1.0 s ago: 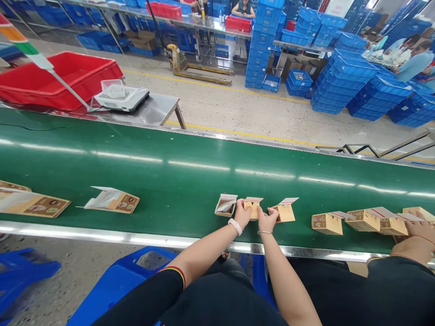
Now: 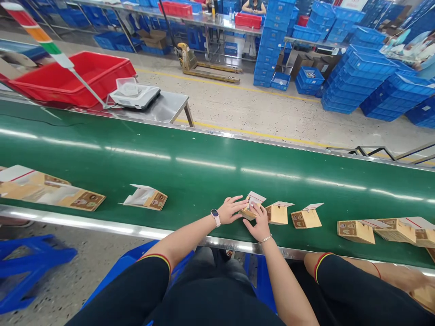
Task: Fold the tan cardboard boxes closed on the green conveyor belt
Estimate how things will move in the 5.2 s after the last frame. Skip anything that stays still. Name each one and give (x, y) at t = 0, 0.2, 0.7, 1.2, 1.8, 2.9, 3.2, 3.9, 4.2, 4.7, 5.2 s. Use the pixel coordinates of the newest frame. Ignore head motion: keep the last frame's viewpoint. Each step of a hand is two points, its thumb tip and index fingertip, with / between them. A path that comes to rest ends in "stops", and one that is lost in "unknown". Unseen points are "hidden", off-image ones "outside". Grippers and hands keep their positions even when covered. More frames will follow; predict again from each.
tan cardboard box: (252, 206) (255, 207) (262, 204) (279, 209) stops
tan cardboard box: (148, 198) (148, 198) (148, 198) (148, 198) (146, 184) (194, 202) (202, 203) (210, 198) stops
tan cardboard box: (75, 198) (75, 198) (75, 198) (75, 198) (75, 198) (75, 198) (75, 198) (91, 191) (122, 197) (154, 202) (144, 194)
tan cardboard box: (31, 186) (31, 186) (31, 186) (31, 186) (31, 186) (31, 186) (31, 186) (31, 186) (31, 186) (31, 186) (104, 188)
left hand: (242, 217)/(248, 208) (248, 212)/(250, 211) (260, 204)/(255, 199) (254, 219)/(250, 216) (188, 205)/(191, 192) (216, 207)/(213, 201) (224, 205)/(221, 198) (175, 211)/(181, 210) (190, 206)/(182, 206) (197, 209)/(188, 210) (170, 208)/(174, 197)
right hand: (244, 219)/(246, 206) (247, 215)/(246, 213) (262, 205)/(266, 206) unknown

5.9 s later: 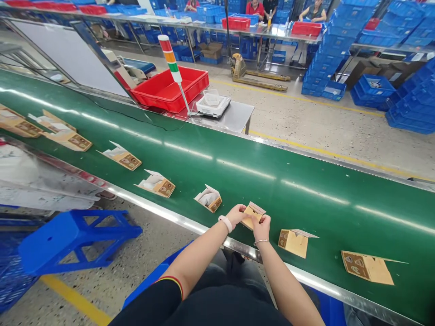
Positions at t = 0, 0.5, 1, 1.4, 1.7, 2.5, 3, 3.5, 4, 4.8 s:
tan cardboard box: (254, 216) (308, 234) stops
tan cardboard box: (209, 198) (209, 198) (222, 202) (230, 206) (233, 207) (253, 218) (256, 210) stops
tan cardboard box: (158, 185) (158, 185) (158, 185) (158, 185) (158, 185) (158, 185) (158, 185) (199, 193) (215, 205) (212, 197)
tan cardboard box: (124, 158) (124, 158) (124, 158) (124, 158) (124, 158) (124, 158) (124, 158) (124, 158) (124, 158) (157, 154)
left hand: (253, 214)/(248, 209) (211, 215)/(212, 201) (234, 209)/(233, 203) (246, 214)/(244, 209) (244, 215)/(247, 209) (260, 217)/(258, 214) (205, 232)/(201, 237) (219, 218)/(221, 219) (231, 215)/(231, 209) (197, 194)/(202, 191)
right hand: (252, 213)/(260, 218) (219, 222)/(227, 207) (240, 213)/(244, 222) (248, 211)/(251, 219) (249, 210)/(251, 214) (258, 217)/(261, 217) (229, 234)/(234, 222) (224, 212)/(223, 214) (236, 215)/(244, 212) (200, 196)/(201, 186)

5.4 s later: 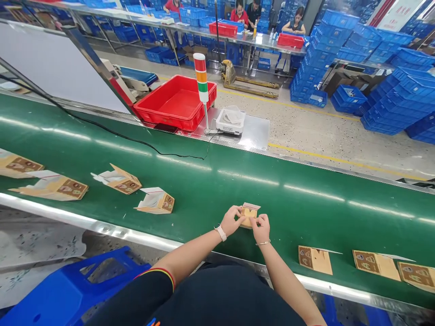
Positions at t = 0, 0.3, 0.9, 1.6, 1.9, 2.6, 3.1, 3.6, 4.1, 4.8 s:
tan cardboard box: (249, 216) (251, 212) (237, 205) (237, 205) (237, 205) (237, 205) (237, 205) (237, 205) (237, 205) hidden
tan cardboard box: (156, 201) (156, 201) (156, 201) (172, 196) (184, 201) (194, 201) stops
tan cardboard box: (120, 180) (120, 180) (120, 180) (120, 180) (120, 180) (120, 180) (150, 170) (162, 177) (184, 182) (121, 167)
tan cardboard box: (58, 188) (58, 188) (58, 188) (58, 188) (58, 188) (58, 188) (58, 188) (58, 188) (58, 188) (109, 185)
left hand: (245, 217)/(245, 216) (248, 211)/(245, 208) (191, 226)/(192, 231) (201, 206)/(200, 205) (213, 205)/(209, 202) (169, 186)/(167, 177) (191, 195)/(198, 189) (200, 188)/(201, 186) (212, 187)/(211, 185) (175, 206)/(179, 199)
right hand: (250, 217)/(254, 226) (252, 214)/(257, 220) (230, 230)/(232, 226) (205, 201)/(211, 206) (213, 203)/(219, 206) (180, 202)/(187, 189) (194, 197)/(193, 192) (207, 184)/(212, 191) (213, 188)/(218, 188) (174, 208)/(175, 206)

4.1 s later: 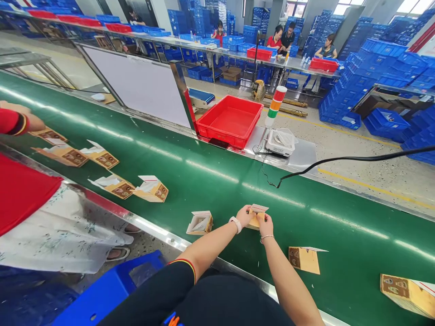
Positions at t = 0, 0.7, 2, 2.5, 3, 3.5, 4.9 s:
tan cardboard box: (257, 216) (237, 210) stops
tan cardboard box: (200, 223) (215, 215) (256, 258) stops
tan cardboard box: (152, 189) (152, 189) (166, 190) (170, 192) (181, 195) (190, 204) (210, 221)
left hand: (258, 213)/(255, 209) (224, 230)/(226, 222) (189, 213)/(194, 202) (200, 207)/(201, 201) (207, 211)/(208, 203) (212, 212)/(215, 207) (214, 234)/(214, 232)
right hand: (257, 214)/(261, 214) (221, 231)/(220, 228) (189, 215)/(190, 205) (205, 205)/(211, 210) (206, 216)/(210, 212) (215, 207)/(218, 211) (236, 229)/(243, 224)

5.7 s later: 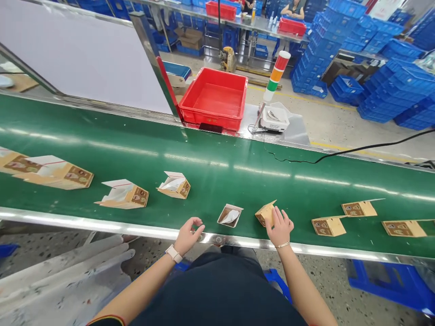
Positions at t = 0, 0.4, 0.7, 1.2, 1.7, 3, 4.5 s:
tan cardboard box: (266, 214) (279, 216) (287, 219) (396, 228) stops
tan cardboard box: (230, 216) (230, 216) (230, 216) (269, 223) (279, 223) (361, 230) (361, 230)
tan cardboard box: (175, 186) (175, 186) (175, 186) (175, 186) (175, 186) (234, 186) (277, 203)
left hand: (203, 226)/(201, 224) (209, 224)/(208, 224) (217, 222)/(217, 219) (250, 228)/(255, 222) (260, 219)/(255, 210) (235, 198)/(239, 198) (260, 201)/(254, 196)
right hand: (268, 219)/(272, 208) (269, 223)/(270, 214) (271, 231)/(279, 218) (248, 230)/(248, 219) (262, 217)/(263, 215) (234, 204)/(233, 199) (270, 202)/(270, 204)

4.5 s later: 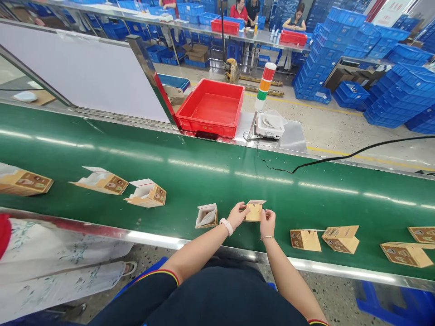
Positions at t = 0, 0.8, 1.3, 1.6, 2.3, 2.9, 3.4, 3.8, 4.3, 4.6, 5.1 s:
tan cardboard box: (254, 211) (277, 208) (277, 208) (277, 208) (277, 208) (277, 208) (277, 208) (277, 208) (277, 208) (277, 208) hidden
tan cardboard box: (207, 216) (207, 216) (230, 217) (238, 216) (245, 213) (245, 213) (245, 213) (245, 213) (245, 213) (245, 213) hidden
tan cardboard box: (148, 194) (148, 194) (148, 194) (148, 194) (148, 194) (185, 195) (207, 200) (209, 197) stops
tan cardboard box: (102, 181) (102, 181) (102, 181) (102, 181) (102, 181) (102, 181) (102, 181) (102, 181) (158, 179) (184, 192) (200, 191)
left hand: (251, 208)/(246, 203) (238, 253)/(234, 256) (232, 228)/(234, 213) (236, 223)/(243, 222) (232, 228)/(230, 225) (207, 202)/(210, 200) (220, 205)/(217, 199) (172, 203)/(167, 192) (191, 195)/(190, 196) (204, 196)/(201, 192) (123, 204)/(116, 195)
right hand: (262, 209)/(263, 211) (251, 233)/(255, 218) (232, 230)/(230, 218) (238, 222)/(236, 227) (247, 232)/(253, 228) (207, 203)/(211, 209) (222, 203)/(229, 202) (186, 208)/(188, 192) (195, 194)/(197, 196) (206, 197)/(212, 196) (148, 203)/(146, 189)

